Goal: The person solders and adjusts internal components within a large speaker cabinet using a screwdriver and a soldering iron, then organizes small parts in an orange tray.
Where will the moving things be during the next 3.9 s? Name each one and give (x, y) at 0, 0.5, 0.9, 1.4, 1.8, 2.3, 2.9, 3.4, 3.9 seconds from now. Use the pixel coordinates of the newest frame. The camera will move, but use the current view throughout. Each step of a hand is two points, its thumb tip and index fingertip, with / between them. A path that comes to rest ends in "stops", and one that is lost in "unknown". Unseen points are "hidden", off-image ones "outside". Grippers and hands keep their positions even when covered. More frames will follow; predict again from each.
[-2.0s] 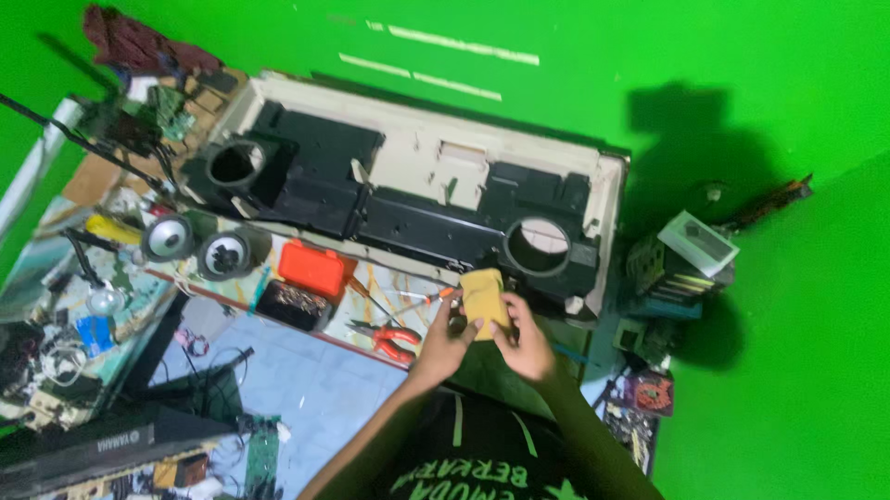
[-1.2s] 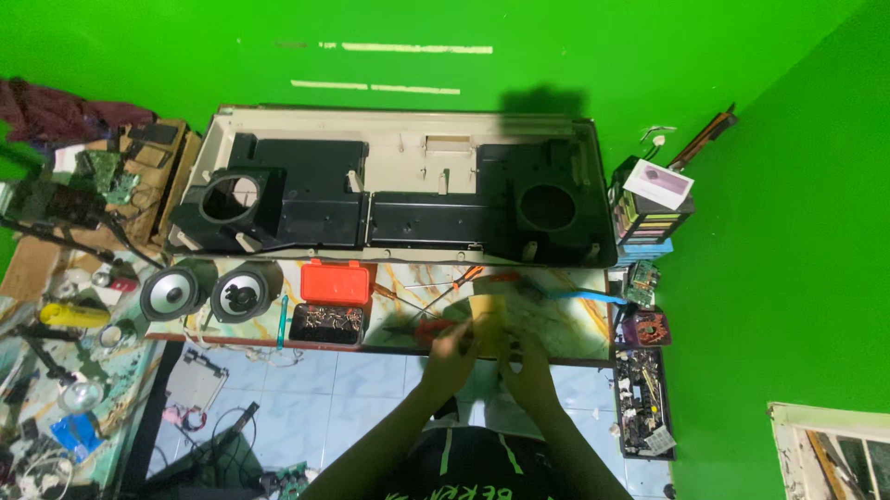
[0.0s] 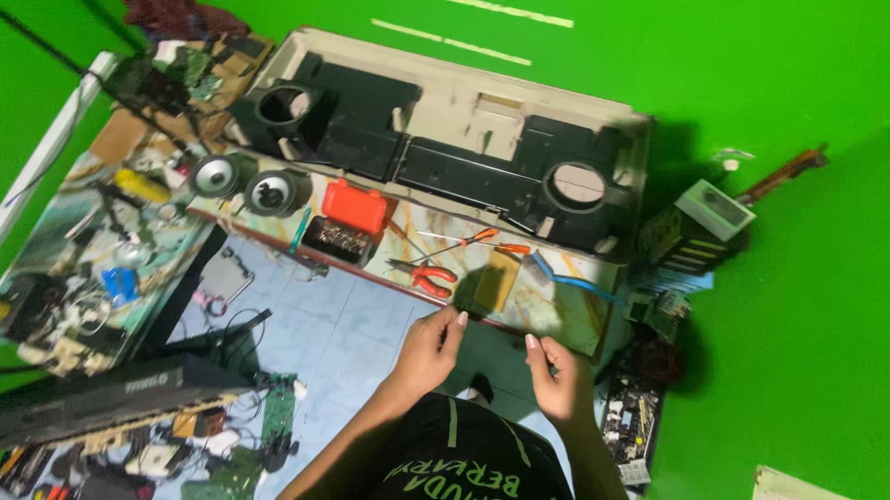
left hand: (466, 316)/(455, 330) (395, 376)/(391, 371) (273, 398)/(277, 392) (188, 366)/(192, 366) (146, 310)/(155, 314) (168, 234)/(172, 238) (202, 119)/(201, 131) (279, 126)/(272, 99) (265, 115)/(266, 90)
right hand: (527, 338)/(534, 361) (484, 369)/(484, 362) (415, 368)/(420, 376) (323, 340)/(342, 356) (295, 280)/(302, 282) (263, 193)/(271, 195) (287, 129)/(296, 140) (292, 127)/(331, 118) (297, 129)/(325, 124)

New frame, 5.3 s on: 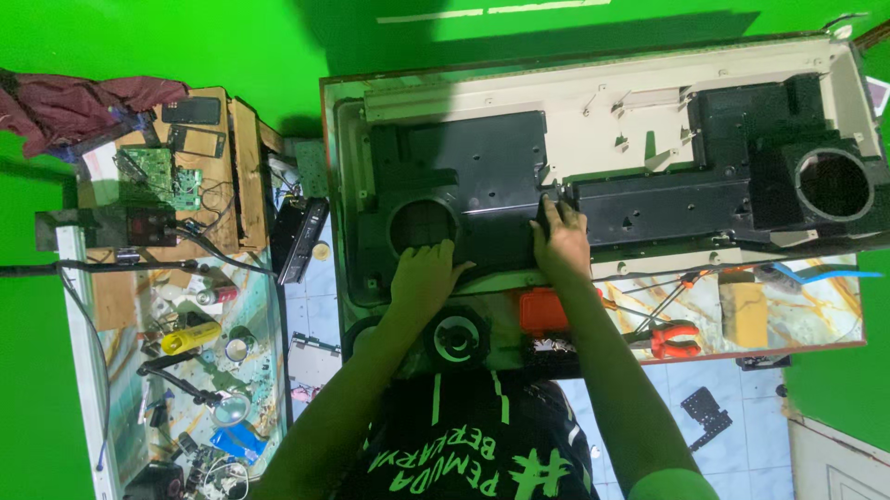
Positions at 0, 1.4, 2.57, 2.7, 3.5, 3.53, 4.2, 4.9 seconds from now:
long screwdriver with orange and black handle: (683, 286) (683, 286) (683, 286) (683, 286) (659, 252) (660, 253) (756, 278) (568, 295)
left hand: (472, 266)/(446, 254) (548, 300)/(528, 309) (749, 330)/(740, 317) (724, 325)/(719, 309) (630, 299)/(624, 297) (629, 298)/(624, 295) (714, 327)/(705, 315) (574, 349)/(557, 367)
right hand: (533, 222)/(548, 195) (641, 278)/(647, 286) (876, 325)/(856, 334) (884, 322)/(860, 333) (652, 264)/(654, 269) (654, 266)/(656, 267) (735, 293)/(725, 285) (626, 344)/(623, 353)

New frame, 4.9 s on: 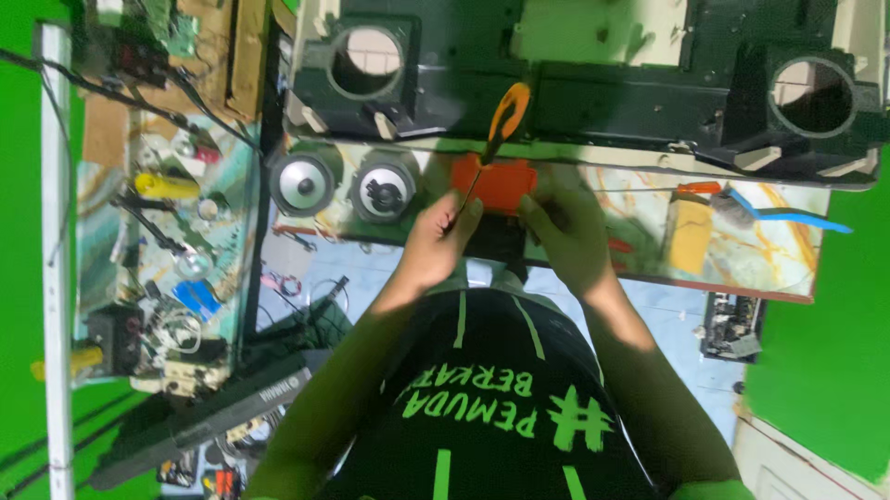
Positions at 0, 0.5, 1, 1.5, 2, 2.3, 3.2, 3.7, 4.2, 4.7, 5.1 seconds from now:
long screwdriver with orange and black handle: (487, 156) (452, 189) (477, 200) (488, 201) (484, 203) (495, 218) (519, 209) (542, 187) (572, 163) (644, 126) (665, 136)
left hand: (478, 208)/(459, 224) (447, 227)/(433, 241) (455, 229)/(462, 227) (460, 226)/(464, 217) (460, 221)/(464, 213) (460, 213)/(463, 239) (468, 208)/(476, 209) (460, 182)/(486, 200) (479, 177)/(484, 183) (486, 142)/(489, 138) (490, 135)/(490, 131)
right hand: (525, 204)/(524, 217) (504, 230)/(507, 228) (492, 235)/(493, 228) (499, 229)/(502, 227) (498, 229)/(494, 219) (497, 228)/(499, 216) (485, 219)/(487, 210) (527, 190)/(517, 197) (524, 179)/(525, 185) (564, 151)/(560, 139) (571, 148)/(570, 142)

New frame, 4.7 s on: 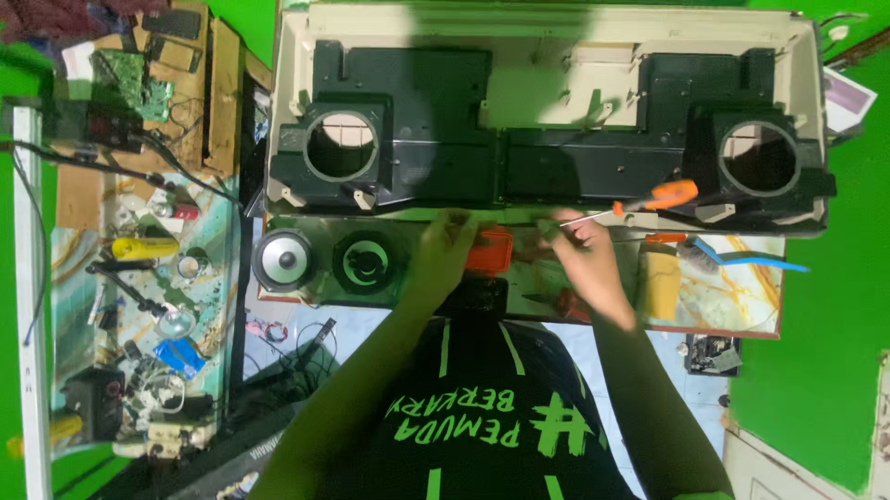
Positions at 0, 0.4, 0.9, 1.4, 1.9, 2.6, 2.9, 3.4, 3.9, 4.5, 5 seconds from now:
long screwdriver with orange and black handle: (617, 208) (637, 218) (665, 220) (689, 217) (679, 217) (630, 201) (613, 195) (567, 197) (558, 199) (546, 205) (532, 213)
small metal screw: hidden (484, 214) (506, 213) (514, 216) (514, 219) (495, 214) (493, 205) (490, 208) (490, 210) (489, 211) hidden
left hand: (473, 222)/(475, 216) (476, 212)/(476, 207) (499, 216)/(507, 208) (502, 220)/(511, 212) (504, 224)/(510, 214) (460, 224)/(466, 197) (467, 230)/(471, 202) stops
right hand: (546, 230)/(542, 218) (552, 227)/(551, 221) (553, 229)/(549, 220) (555, 224)/(553, 220) (549, 227)/(547, 222) (518, 213)/(519, 208) (512, 204)/(517, 198) (499, 208)/(503, 205) (498, 212)/(502, 209) (495, 214)/(500, 209) (490, 216)/(494, 208)

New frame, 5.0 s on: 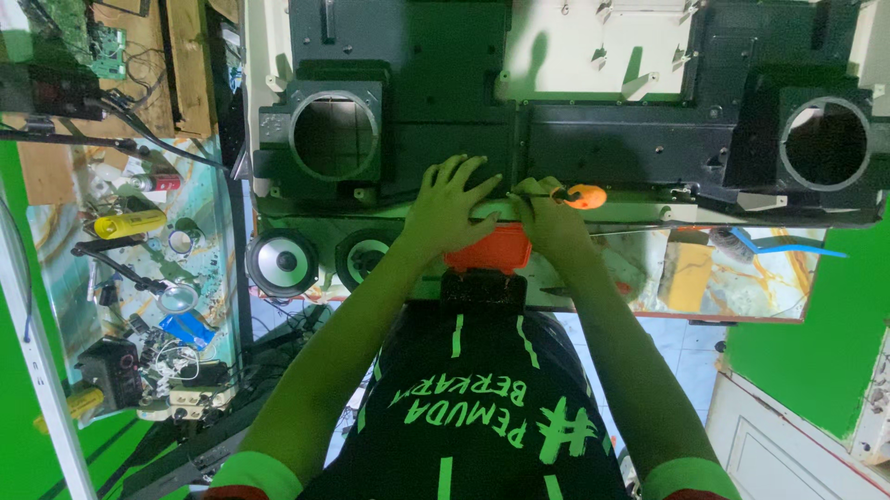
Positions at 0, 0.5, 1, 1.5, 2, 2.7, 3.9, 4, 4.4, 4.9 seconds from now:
long screwdriver with orange and black handle: (563, 196) (551, 197) (545, 201) (543, 218) (521, 226) (533, 229) (519, 223) (519, 232) (519, 226) (519, 218)
left hand: (494, 220)/(496, 177) (506, 200)/(514, 157) (549, 222)/(563, 183) (543, 229)/(556, 201) (524, 241)/(514, 201) (526, 246)/(523, 206) (511, 228)/(518, 214) (514, 234)/(525, 218) (520, 234)/(533, 210) (522, 233)/(531, 211)
right hand: (515, 199)/(519, 188) (515, 202)/(523, 199) (535, 199)/(528, 185) (567, 238)/(561, 217) (515, 241)/(531, 219) (539, 244)/(548, 215) (552, 251)/(531, 220) (549, 248)/(527, 226) (543, 239)/(543, 219) (554, 241)/(546, 218)

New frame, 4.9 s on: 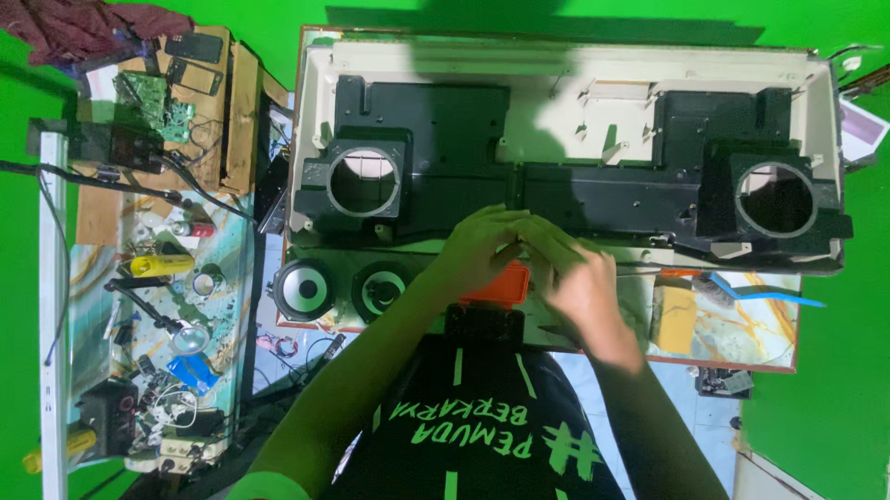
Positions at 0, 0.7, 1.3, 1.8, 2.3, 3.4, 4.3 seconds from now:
long screwdriver with orange and black handle: (520, 240) (535, 234) (542, 222) (537, 207) (541, 225) (536, 231) (518, 238)
left hand: (523, 250)/(530, 231) (532, 244)/(539, 223) (529, 234)/(542, 215) (535, 223)/(542, 204) (531, 236)/(542, 219) (527, 243)/(534, 227) (524, 258)/(515, 250)
right hand: (551, 263)/(544, 244) (552, 242)/(534, 222) (549, 235)/(537, 203) (550, 221)/(535, 191) (566, 240)/(552, 212) (564, 251)/(548, 223) (565, 270)/(564, 285)

